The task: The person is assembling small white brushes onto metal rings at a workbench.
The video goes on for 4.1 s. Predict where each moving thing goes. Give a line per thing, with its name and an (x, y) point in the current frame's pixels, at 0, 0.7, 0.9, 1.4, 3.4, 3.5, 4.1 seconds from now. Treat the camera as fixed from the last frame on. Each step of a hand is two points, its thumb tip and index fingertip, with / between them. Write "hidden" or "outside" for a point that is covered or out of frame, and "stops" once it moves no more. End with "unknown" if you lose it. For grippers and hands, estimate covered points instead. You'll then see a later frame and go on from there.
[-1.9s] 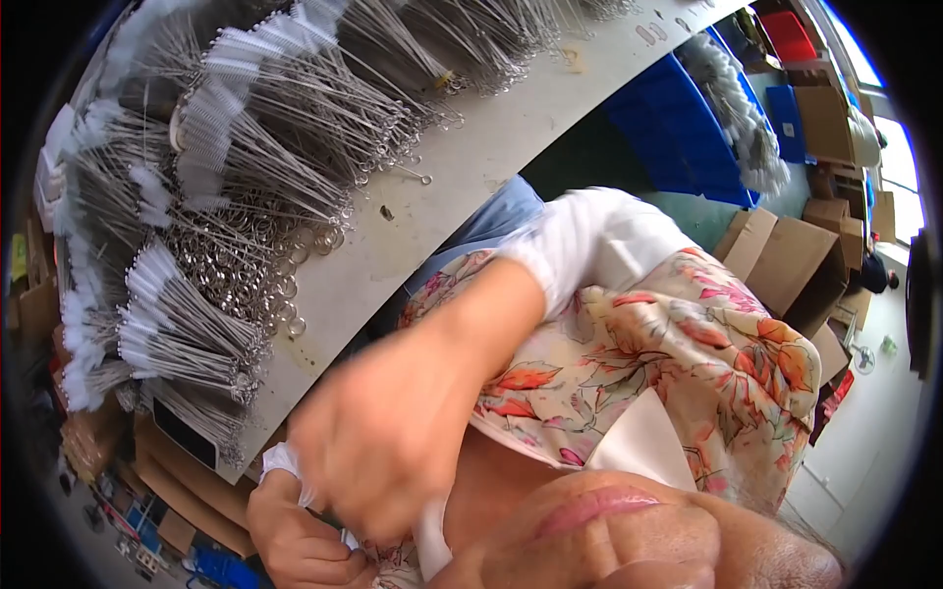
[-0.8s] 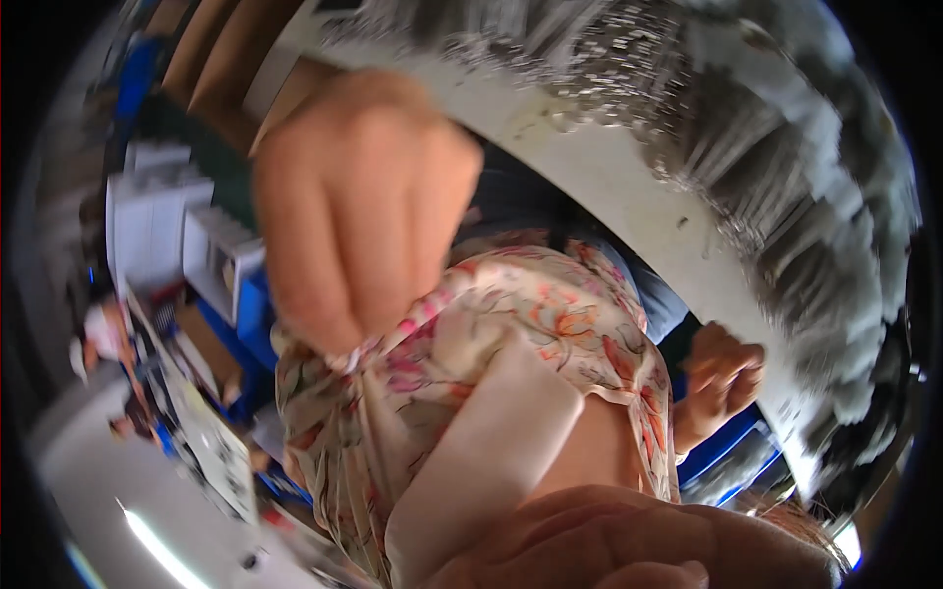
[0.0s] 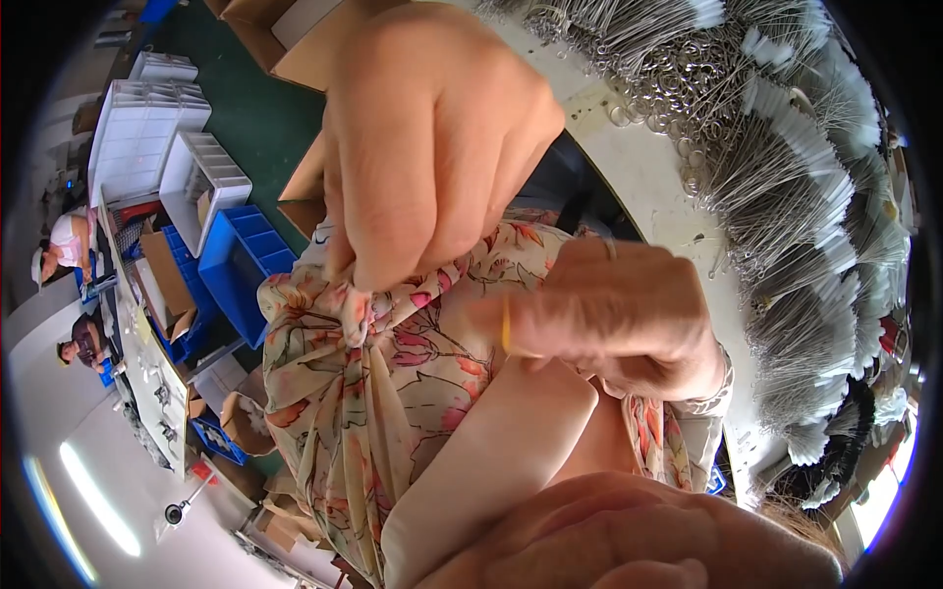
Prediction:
yellow rubber band: (505, 324) (447, 348) (470, 333) (694, 335) hidden hidden hidden
left hand: (363, 275)/(384, 263) (727, 306)/(710, 312) (680, 313)/(659, 313) (664, 292)/(655, 302) (631, 316)/(622, 321) (632, 317)/(624, 323) (639, 310)/(635, 319)
right hand: (552, 351)/(499, 336) (470, 382)/(415, 322) (460, 352)/(426, 311) (742, 398)/(709, 422) (244, 448)/(262, 434) (245, 448)/(263, 435) (282, 434)/(300, 414)

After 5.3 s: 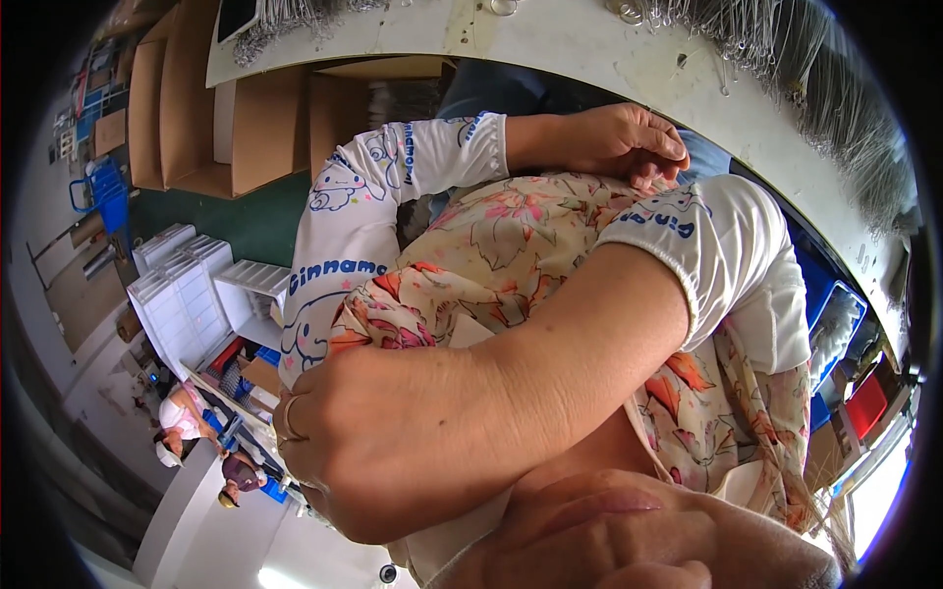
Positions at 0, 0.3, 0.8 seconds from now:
right hand: (394, 502)/(396, 464) (399, 495)/(399, 464) (397, 479)/(377, 459)

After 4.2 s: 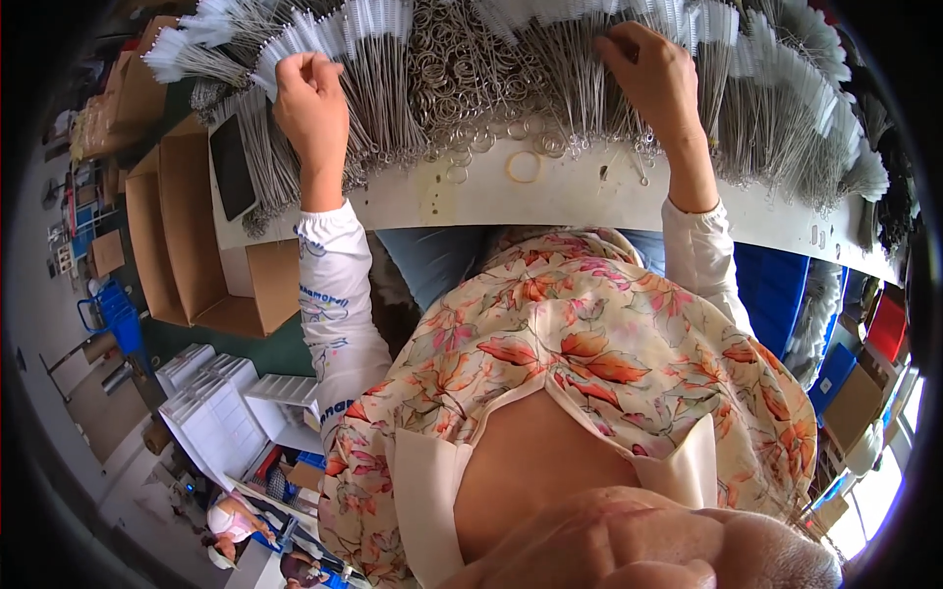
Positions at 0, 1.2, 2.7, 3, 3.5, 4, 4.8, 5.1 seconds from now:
bunch of small white wire brushes: hidden (445, 17) (592, 163) (564, 185) (737, 202) (760, 214) (591, 176) (592, 181)
left hand: (324, 55)/(320, 59) (454, 40)/(448, 43) (488, 196)/(495, 19) (518, 214)/(507, 176) (519, 189)/(516, 171) (519, 147)/(524, 130) (558, 162)/(545, 148) (552, 170)/(542, 163)
right hand: (600, 41)/(612, 36) (509, 130)/(509, 133) (475, 157)/(468, 154) (512, 202)/(508, 211) (666, 187)/(669, 183) (689, 189)/(686, 191) (580, 153)/(569, 157) (582, 152)/(566, 164)

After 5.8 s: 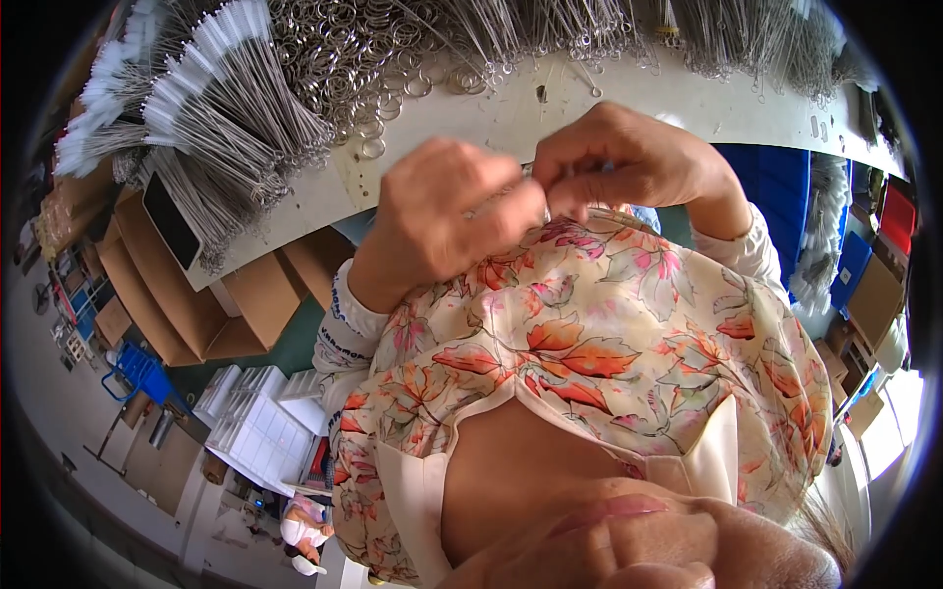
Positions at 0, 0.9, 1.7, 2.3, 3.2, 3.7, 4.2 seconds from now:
bunch of small white wire brushes: (567, 184) (507, 94) (502, 89) (428, 83) (553, 101) (526, 105) (526, 105)
metal ring: hidden (370, 91) (356, 160) (337, 121) (436, 144) stops
left hand: (523, 214)/(534, 197) (346, 81)/(356, 69) (365, 163)/(339, 107) (335, 126)/(306, 86) (186, 175)/(180, 183) (172, 195)/(172, 194) (229, 101)/(223, 114)
right hand: (556, 206)/(551, 204) (404, 118)/(394, 99) (415, 187)/(393, 173) (361, 95)/(347, 114) (465, 129)/(461, 120) outside unknown

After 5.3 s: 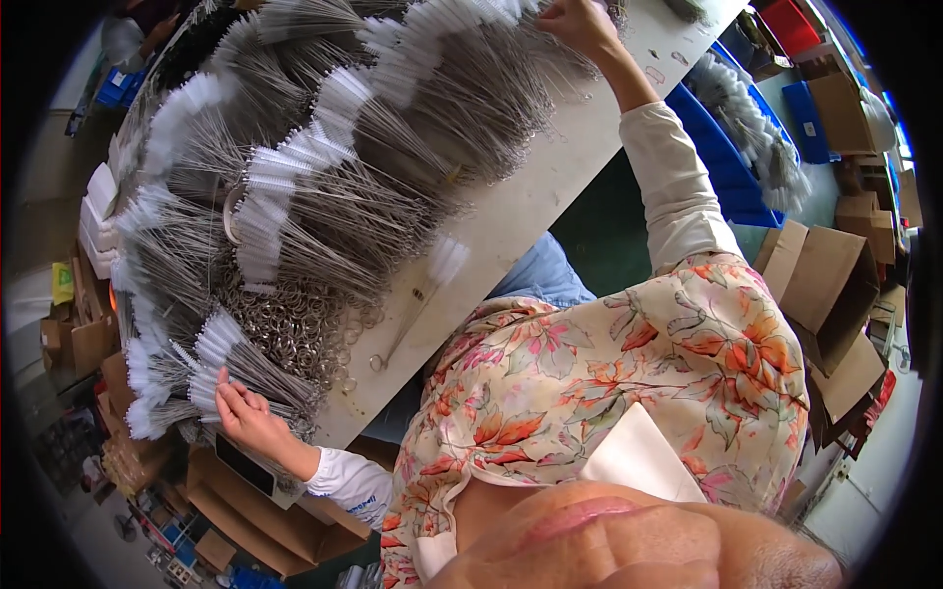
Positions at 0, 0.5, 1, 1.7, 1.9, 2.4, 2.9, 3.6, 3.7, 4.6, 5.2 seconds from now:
bunch of small white wire brushes: (421, 293) (421, 293) (421, 293) (421, 293) (421, 293) (422, 294) (423, 295) (384, 373) (382, 374) (361, 385) (355, 395)
metal ring: (377, 362) (377, 362) (377, 362) (377, 362) (377, 362) (373, 362) (370, 361) (318, 406) (316, 408) (295, 404) (287, 411)
bunch of small white wire brushes: hidden hidden outside (349, 371) (291, 336) (369, 387) (474, 275) (347, 389) (336, 389) (322, 385) (336, 399)
left hand: (222, 385)/(221, 369) (231, 390)/(232, 373) (250, 391)/(259, 367) (340, 345)/(325, 340) (335, 406)/(234, 396) (370, 409)/(342, 403) (373, 365)/(369, 368) (328, 407)/(306, 397) (324, 407)/(301, 397) (299, 402)/(273, 389) (286, 406)/(261, 395)
right hand: (544, 22)/(549, 20) outside outside (286, 290)/(276, 312) (304, 341)/(309, 350) (357, 402)/(372, 398) (433, 312)/(430, 307) (343, 398)/(353, 399) (332, 395)/(341, 396) (300, 390)/(303, 390) (308, 393)/(309, 390)

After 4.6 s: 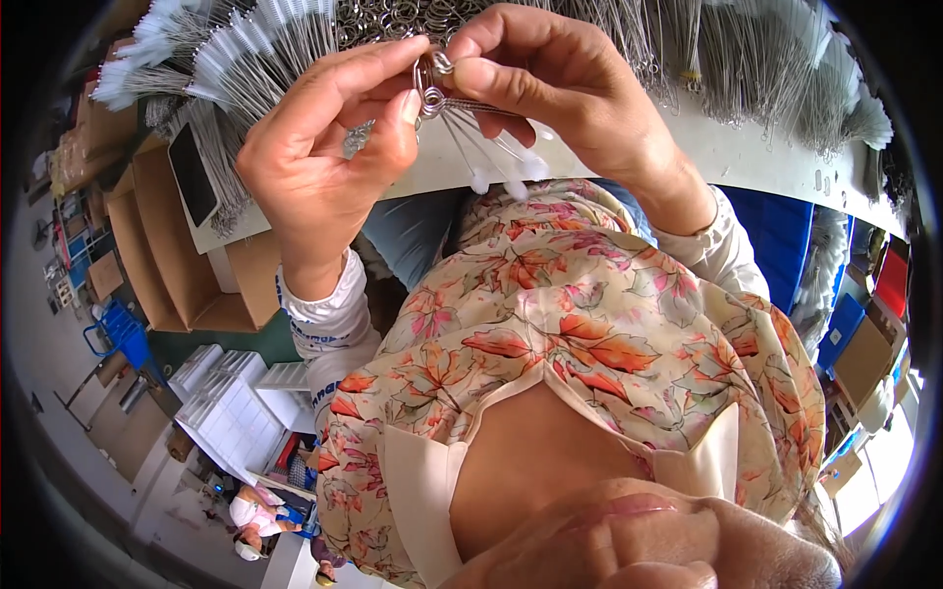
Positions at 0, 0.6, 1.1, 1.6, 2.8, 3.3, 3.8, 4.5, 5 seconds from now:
bunch of small white wire brushes: (479, 144) (461, 150) (394, 122) (370, 154) hidden hidden hidden hidden hidden
metal ring: (420, 82) (398, 81) (359, 93) (318, 163) hidden hidden hidden hidden hidden
bunch of small white wire brushes: (494, 91) (478, 125) (398, 116) (351, 176) hidden hidden hidden hidden hidden
left hand: (408, 92)/(408, 41) (388, 81)/(381, 32) (343, 86)/(367, 70) (296, 161)/(311, 130) (410, 232)/(407, 230) (247, 227)/(251, 199) (214, 10)/(205, 11) outside outside
right hand: (461, 69)/(445, 78) (442, 89)/(434, 90) (413, 89)/(401, 86) (351, 145)/(351, 142) (417, 174)/(418, 170) (394, 127)/(390, 118) unknown

